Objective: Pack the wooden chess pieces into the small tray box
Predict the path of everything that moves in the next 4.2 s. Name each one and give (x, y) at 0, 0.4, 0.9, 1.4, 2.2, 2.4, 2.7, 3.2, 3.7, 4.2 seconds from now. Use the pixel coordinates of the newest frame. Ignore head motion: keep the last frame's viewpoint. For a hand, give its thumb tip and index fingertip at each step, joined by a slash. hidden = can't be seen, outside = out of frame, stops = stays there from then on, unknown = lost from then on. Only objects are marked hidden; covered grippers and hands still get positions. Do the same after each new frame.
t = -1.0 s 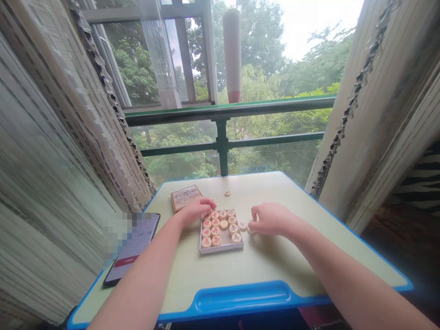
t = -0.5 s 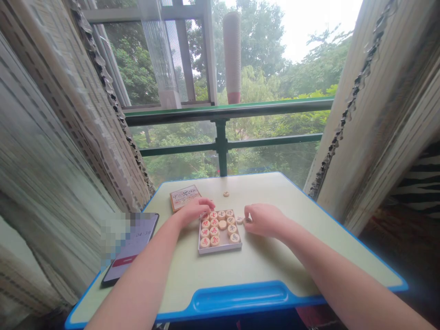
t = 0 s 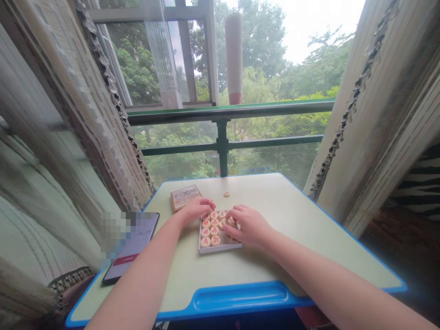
right hand: (225, 225)/(229, 222) (224, 224)/(228, 223) (223, 219)/(225, 220) (228, 222)/(225, 217) (226, 223)/(219, 218) (228, 222)/(219, 217) (228, 222)/(221, 219) (226, 224)/(220, 226) (226, 227)/(222, 227) (222, 235)/(222, 235)

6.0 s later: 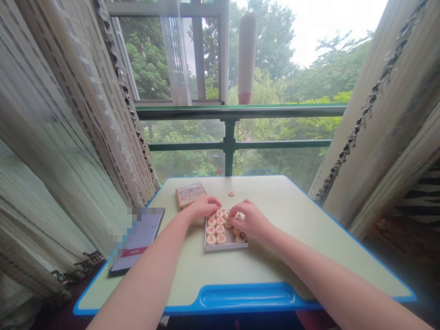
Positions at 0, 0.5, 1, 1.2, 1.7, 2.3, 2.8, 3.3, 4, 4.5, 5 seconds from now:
round wooden chess piece: hidden hidden hidden hidden hidden (262, 221) (254, 219) (249, 213) (232, 234) stops
right hand: (234, 219)/(230, 219) (230, 221)/(228, 221) (231, 224)/(229, 224) (232, 224)/(229, 224) (235, 217)/(233, 220) (263, 207)/(267, 204) (252, 218)/(254, 218) (247, 215)/(245, 210) (232, 238)/(232, 237) (233, 236)/(231, 237) (230, 237)/(229, 236)

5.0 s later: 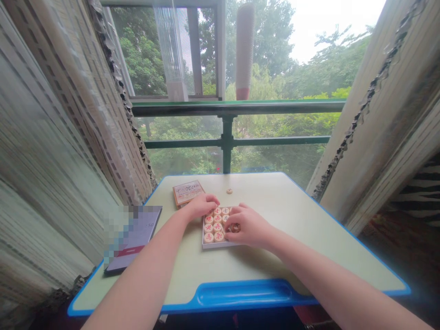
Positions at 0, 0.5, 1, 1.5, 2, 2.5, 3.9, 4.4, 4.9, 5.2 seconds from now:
round wooden chess piece: (225, 218) (225, 218) (225, 218) (225, 218) (226, 219) (226, 222) (226, 222) (227, 228) stops
right hand: (228, 234)/(226, 233) (229, 232)/(227, 232) (229, 231)/(227, 231) (228, 230)/(226, 230) (226, 221)/(223, 218) (227, 220)/(225, 217) (225, 223)/(229, 228) (226, 220)/(229, 227) (227, 228)/(229, 232) (229, 229)/(229, 234)

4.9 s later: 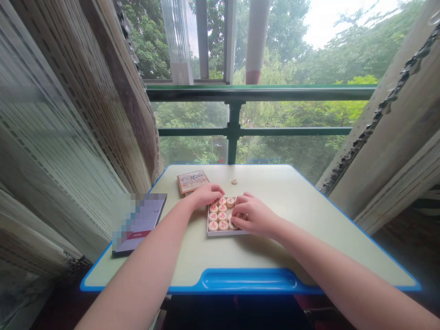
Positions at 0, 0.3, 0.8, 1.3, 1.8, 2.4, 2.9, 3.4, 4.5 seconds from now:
round wooden chess piece: (234, 182) (234, 182) (234, 182) (234, 182) (239, 181) (234, 203) (235, 207) (232, 207) (230, 207)
left hand: (220, 197)/(224, 196) (220, 197)/(224, 196) (220, 197)/(224, 196) (221, 192)/(223, 194) (220, 190)/(222, 193) (217, 177)/(220, 190) (217, 175)/(222, 193) (218, 175)/(222, 193) (214, 173)/(221, 193)
right hand: (233, 217)/(235, 221) (235, 218)/(235, 223) (236, 212)/(235, 218) (242, 180)/(235, 180) (239, 182)/(236, 181) (236, 203)/(235, 201) (236, 210)/(235, 206) (232, 207)/(230, 205) (235, 212)/(227, 209)

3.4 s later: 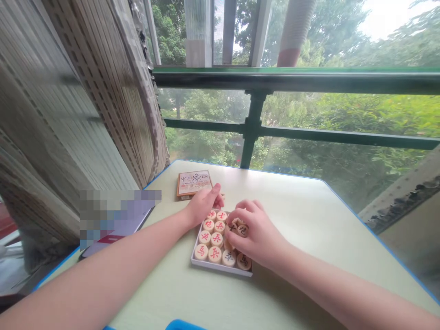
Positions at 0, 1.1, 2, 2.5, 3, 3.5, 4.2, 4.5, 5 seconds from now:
right hand: (231, 230)/(228, 227) (233, 241)/(223, 234) (235, 237)/(226, 232) (232, 243)/(225, 239) (231, 242)/(223, 237) (231, 245)/(225, 241) (234, 240)/(225, 237) (232, 240)/(225, 237) (230, 242)/(226, 239)

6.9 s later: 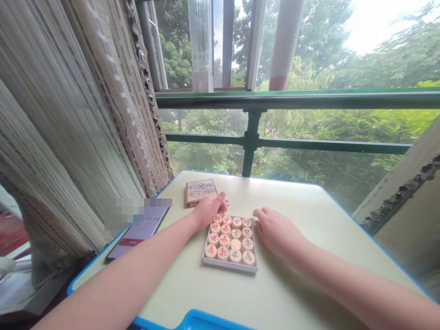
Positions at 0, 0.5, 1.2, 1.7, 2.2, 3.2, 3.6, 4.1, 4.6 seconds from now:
round wooden chess piece: (256, 218) (257, 210) (247, 221) (236, 236) (236, 237) (235, 236) (235, 237) (235, 241) (235, 245)
right hand: (261, 221)/(256, 222) (253, 204)/(254, 211) (244, 223)/(239, 214) (246, 230)/(237, 229) (239, 239)/(233, 235) (240, 234)/(233, 231) (236, 237)/(233, 233) (247, 238)/(238, 245) (242, 233)/(236, 235)

